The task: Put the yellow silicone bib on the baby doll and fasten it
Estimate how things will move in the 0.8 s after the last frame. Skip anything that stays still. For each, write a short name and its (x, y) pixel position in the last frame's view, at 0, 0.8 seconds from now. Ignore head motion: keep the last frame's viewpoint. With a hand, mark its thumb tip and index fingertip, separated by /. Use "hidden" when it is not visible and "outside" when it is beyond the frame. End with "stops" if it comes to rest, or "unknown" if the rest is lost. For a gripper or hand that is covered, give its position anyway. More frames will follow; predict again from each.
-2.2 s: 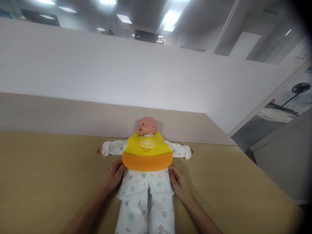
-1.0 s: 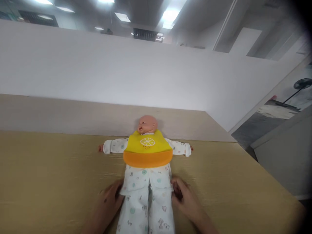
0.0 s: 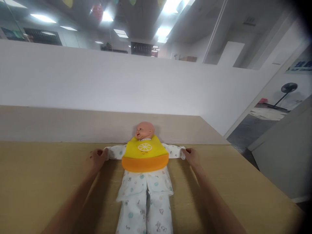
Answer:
left hand: (107, 149)/(103, 154) (108, 147)/(103, 147)

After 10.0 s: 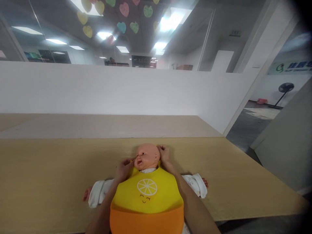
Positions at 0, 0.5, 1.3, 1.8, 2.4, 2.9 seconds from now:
yellow and orange silicone bib: (147, 200) (145, 201) (146, 201) (146, 200) (143, 203) (142, 206)
left hand: (136, 161)/(136, 161) (130, 168)/(134, 160) (129, 171)/(135, 165) (125, 167)/(129, 166) (125, 167)/(122, 165) (130, 175)/(134, 170)
right hand: (158, 147)/(157, 150) (157, 147)/(157, 150) (157, 147)/(156, 150) (161, 144)/(162, 148) (136, 164)/(139, 153) (132, 176)/(129, 175)

